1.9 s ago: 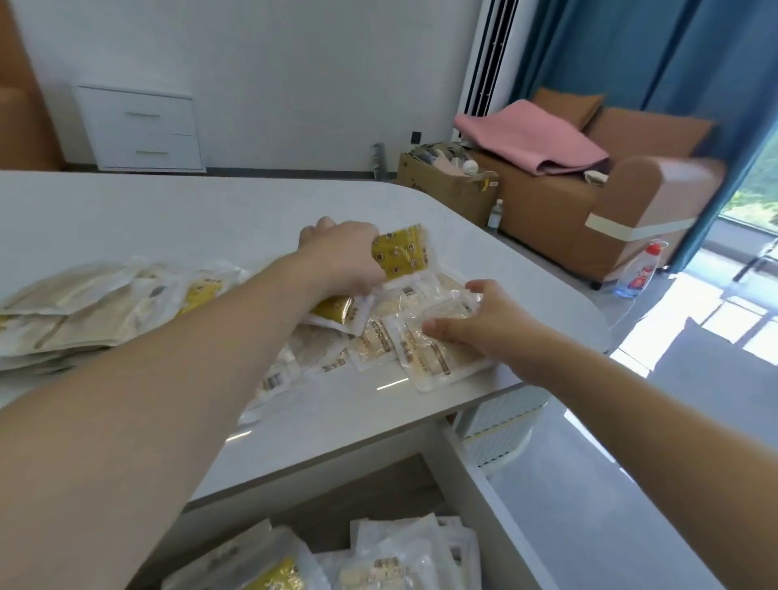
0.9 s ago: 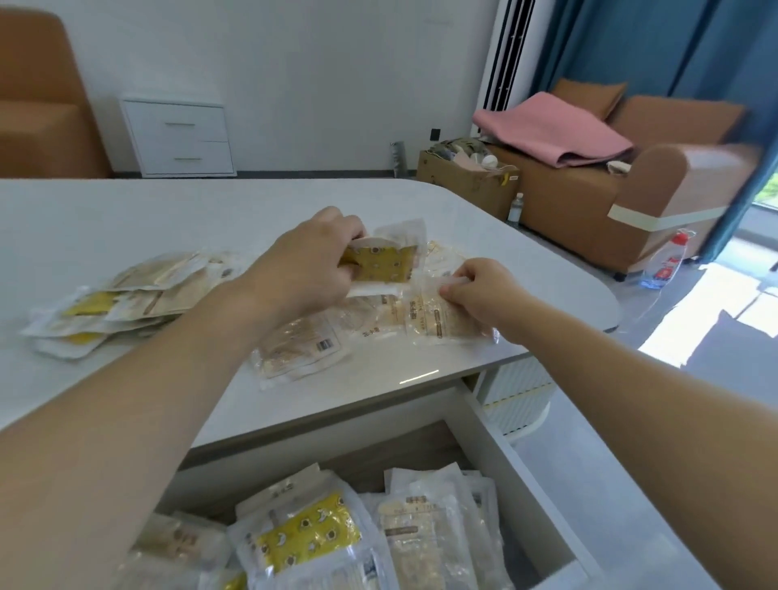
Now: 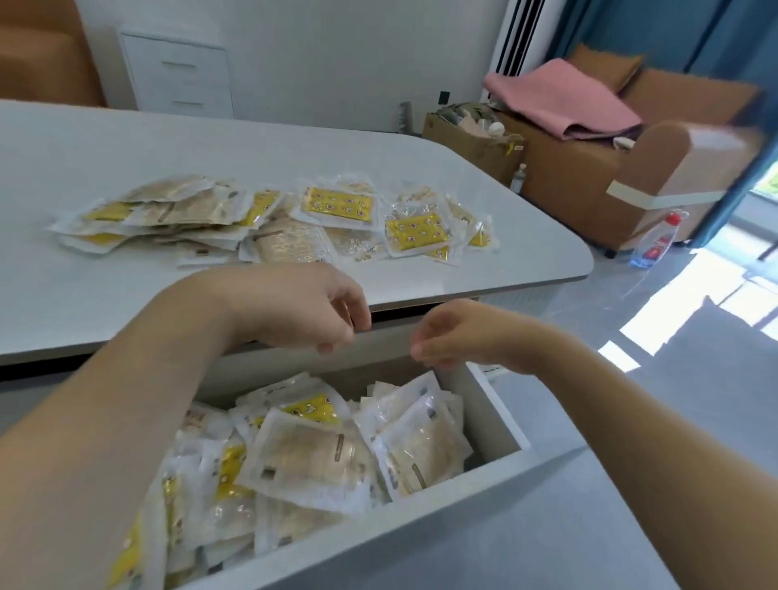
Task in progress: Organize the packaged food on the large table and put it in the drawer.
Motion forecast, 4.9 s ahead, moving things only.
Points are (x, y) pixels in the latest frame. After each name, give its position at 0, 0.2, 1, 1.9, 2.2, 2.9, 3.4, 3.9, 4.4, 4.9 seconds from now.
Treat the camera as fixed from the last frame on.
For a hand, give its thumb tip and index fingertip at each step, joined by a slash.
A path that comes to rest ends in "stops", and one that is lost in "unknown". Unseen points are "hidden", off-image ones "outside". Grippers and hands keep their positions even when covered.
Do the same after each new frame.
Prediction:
bunch of mixed snack packets: (337, 206) (337, 206) (353, 220) (380, 196) (400, 195) (409, 152) (351, 307) (332, 430) stops
bunch of yellow snack packets: (416, 230) (416, 230) (427, 226) (455, 209) (471, 208) (482, 210) (433, 295) (416, 394) stops
bunch of beige snack packets: hidden hidden hidden hidden hidden hidden (294, 251) (294, 251) (292, 260) (308, 270)
clear beige snack packet: hidden hidden hidden hidden hidden hidden hidden (345, 255) (344, 252) (367, 255)
left hand: (351, 338)/(370, 335) (372, 268)/(383, 264) (391, 247)/(382, 221) (393, 220)/(370, 180) (397, 216)/(402, 170) (412, 185)/(395, 112) (371, 354)/(356, 270) (316, 282)/(309, 243) (331, 276)/(286, 266) (301, 292)/(311, 241)
right hand: (408, 355)/(411, 352) (429, 239)/(425, 248) (430, 223)/(448, 225) (468, 212)/(476, 208) (480, 213)/(489, 210) (490, 216)/(499, 205) (438, 288)/(420, 270) (379, 239)/(373, 238) (341, 257)/(364, 241) (403, 232)/(396, 240)

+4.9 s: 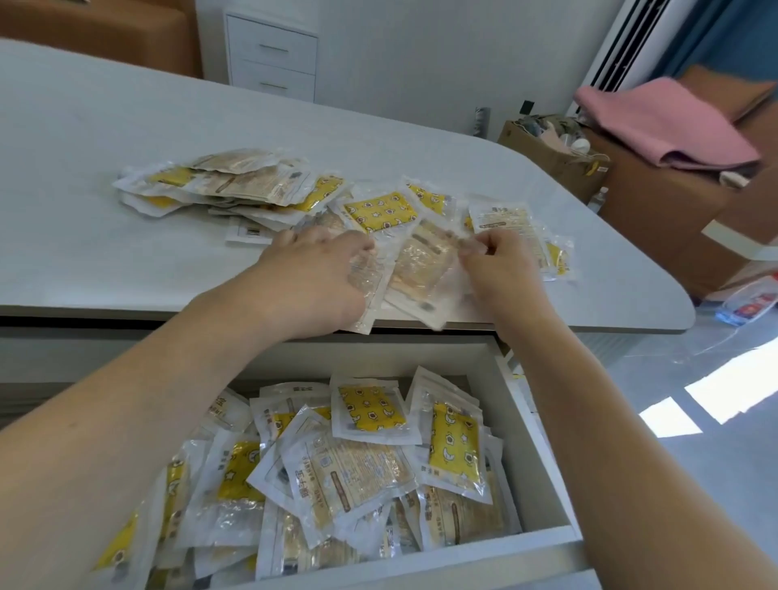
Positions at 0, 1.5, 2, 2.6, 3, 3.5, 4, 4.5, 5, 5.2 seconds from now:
bunch of beige snack packets: (359, 268) (416, 240) (384, 298) (335, 400) (335, 400) (335, 400) (335, 400) (335, 400) hidden hidden
clear beige snack packet: (425, 262) (488, 261) (505, 271) (444, 508) (444, 508) (444, 508) (444, 508) (444, 508) (444, 508) hidden
bunch of beige and yellow snack packets: hidden hidden hidden (405, 248) (414, 248) (430, 259) (437, 217) (432, 203) (336, 350) (338, 407)
small stack of beige snack packets: (504, 225) (504, 225) (504, 225) (504, 225) (493, 231) (505, 231) (529, 210) (545, 214) (457, 410) (433, 487)
left hand: (347, 291)/(368, 235) (425, 227)/(405, 218) (407, 278)/(387, 273) (372, 339)/(367, 357) (422, 264)/(395, 222) (421, 283)/(430, 259) (451, 244)/(428, 208) (405, 199)/(413, 180) (339, 331)/(359, 308) (334, 307)/(374, 301)
right hand: (471, 242)/(461, 249) (537, 241)/(542, 226) (540, 224)/(528, 231) (441, 356)/(436, 365) (487, 240)/(521, 242) (503, 239)/(525, 223) (520, 229)/(530, 222) (528, 228)/(546, 214) (474, 393)/(454, 375) (464, 353)/(446, 344)

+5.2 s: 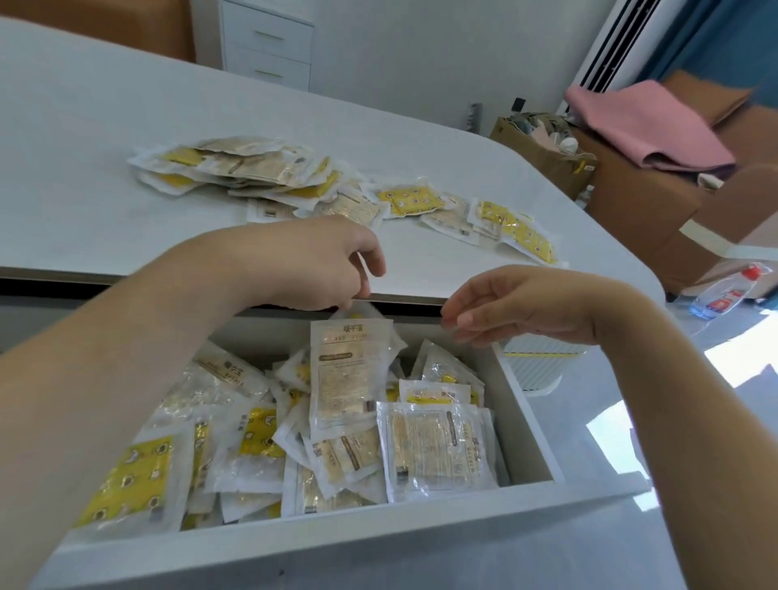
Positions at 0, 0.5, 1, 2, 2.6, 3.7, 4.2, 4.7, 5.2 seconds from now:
bunch of beige and yellow snack packets: (349, 371) (349, 371) (351, 392) (311, 434) (311, 434) (311, 434) (311, 434) (311, 434) hidden
small stack of yellow snack packets: (428, 209) (428, 209) (428, 209) (428, 209) (437, 212) (454, 249) (448, 281) (431, 246) (323, 438)
yellow patterned snack packets: (520, 234) (520, 234) (514, 209) (512, 219) (504, 215) (505, 233) (513, 228) (533, 247) (435, 396)
left hand: (351, 281)/(386, 277) (394, 228)/(421, 220) (437, 312)/(481, 307) (452, 248)/(467, 254) (427, 214)/(411, 202) (475, 271)/(451, 231) (462, 310)/(452, 247) (427, 256)/(435, 247) (351, 456)/(370, 386)
right hand: (463, 325)/(447, 318) (494, 237)/(518, 216) (484, 238)/(503, 223) (499, 237)/(495, 232) (493, 229)/(501, 228) (505, 220)/(523, 216) (526, 204)/(536, 201) (547, 224)/(541, 220) (429, 356)/(443, 374)

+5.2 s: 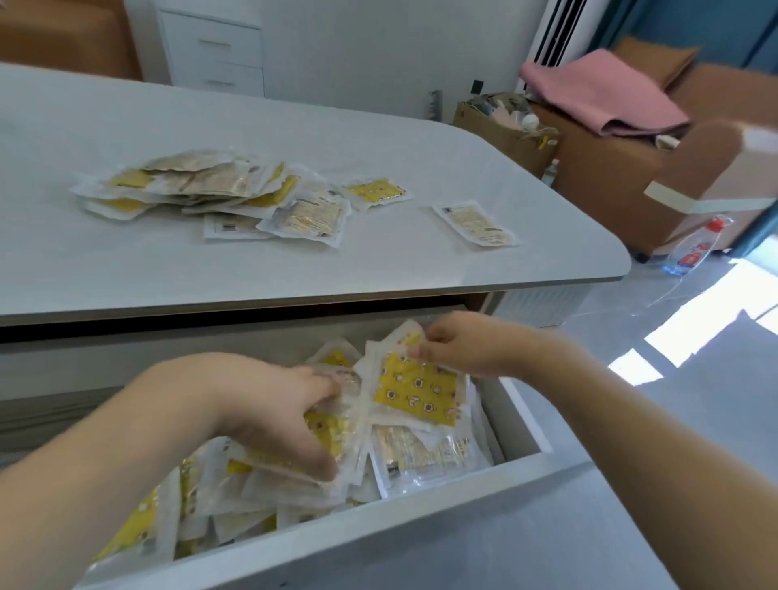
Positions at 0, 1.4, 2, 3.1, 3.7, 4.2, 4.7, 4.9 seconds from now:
small stack of yellow snack packets: (310, 444) (264, 474) stops
yellow patterned snack packets: (416, 387) (392, 397) (392, 397) (392, 397) (392, 397) hidden hidden hidden
bunch of clear snack packets: (308, 217) (324, 233) (293, 236) (282, 249) (334, 305) (316, 396) (219, 432) (219, 432)
clear beige snack packet: (475, 225) (410, 216) (366, 188) (359, 234) (414, 266) (407, 403) (387, 414) (387, 414)
left hand: (339, 458)/(352, 386) (351, 237)/(319, 235) (312, 255)/(289, 212) (349, 268)/(277, 220) (310, 318)/(330, 286) (310, 431)/(317, 380) (276, 306)/(284, 313) (227, 236)/(237, 205)
right hand: (407, 348)/(424, 363) (420, 207)/(454, 216) (379, 178)/(386, 180) (360, 218)/(387, 209) (417, 256)/(414, 235) (393, 392)/(391, 378) (350, 270)/(332, 268) (329, 230)/(316, 218)

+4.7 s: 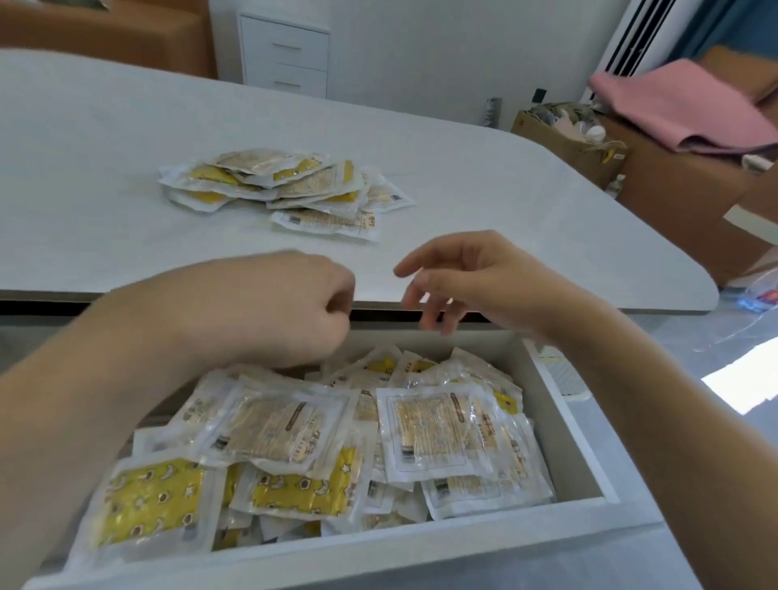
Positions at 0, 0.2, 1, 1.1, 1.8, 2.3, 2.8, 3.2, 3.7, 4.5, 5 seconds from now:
handful of beige and yellow snack packets: (243, 170) (243, 170) (244, 174) (244, 174) (267, 185) (276, 181) (279, 178) (285, 169) (297, 241) (217, 469) (217, 469)
pair of beige and yellow snack packets: (322, 185) (322, 185) (318, 180) (318, 179) (338, 194) (341, 194) (337, 192) (372, 183) (439, 321) (431, 438) (431, 438)
left hand: (343, 311)/(348, 317) (299, 236)/(309, 206) (272, 204)/(254, 179) (271, 204)/(255, 184) (298, 208)/(236, 172) (283, 202)/(251, 171) (270, 187)/(263, 159) (283, 173)/(273, 146) (307, 231)/(315, 210) (277, 234)/(292, 252) (289, 212)/(279, 157)
right hand: (418, 280)/(400, 276) (395, 236)/(383, 223) (337, 215)/(350, 184) (337, 211)/(344, 168) (346, 215)/(351, 190) (355, 214)/(346, 191) (360, 215)/(349, 199) (378, 199)/(399, 191) (437, 311)/(421, 287) (403, 242)/(386, 238) (343, 217)/(353, 181)

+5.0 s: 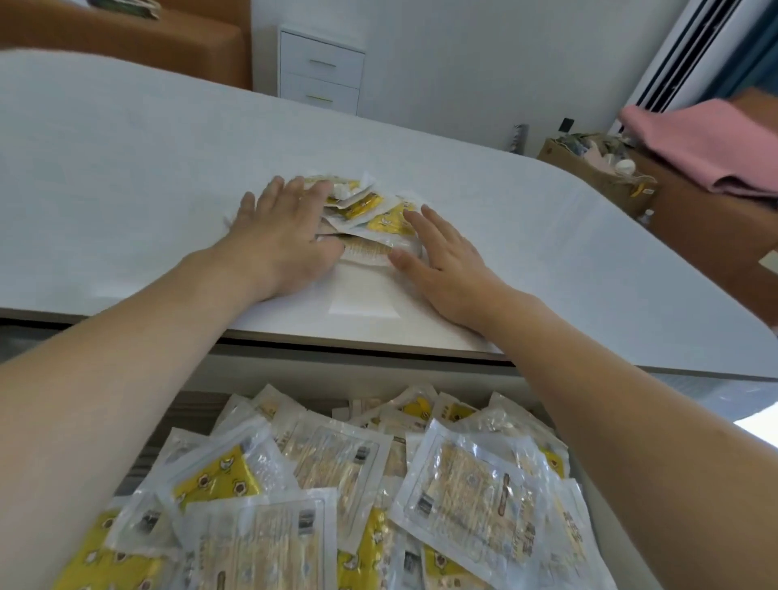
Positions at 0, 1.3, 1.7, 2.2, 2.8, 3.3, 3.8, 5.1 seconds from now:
handful of beige snack packets: (326, 192) (343, 189) (353, 182) (351, 183) (358, 177) (410, 295) (268, 520) (268, 520)
yellow patterned snack packets: (395, 219) (423, 221) (435, 224) (438, 235) (499, 249) (530, 387) (467, 526) (467, 526)
left hand: (335, 238)/(328, 179) (326, 192)/(326, 180) (339, 190)/(342, 176) (337, 189)/(348, 173) (346, 191)/(349, 168) (414, 296)/(436, 266) (351, 339)/(380, 344) (312, 197)/(301, 196)
right hand: (393, 248)/(404, 209) (422, 229)/(437, 201) (441, 229)/(441, 233) (428, 235)/(440, 228) (493, 245)/(515, 238) (538, 400)/(504, 380) (459, 365)/(445, 356) (373, 256)/(383, 221)

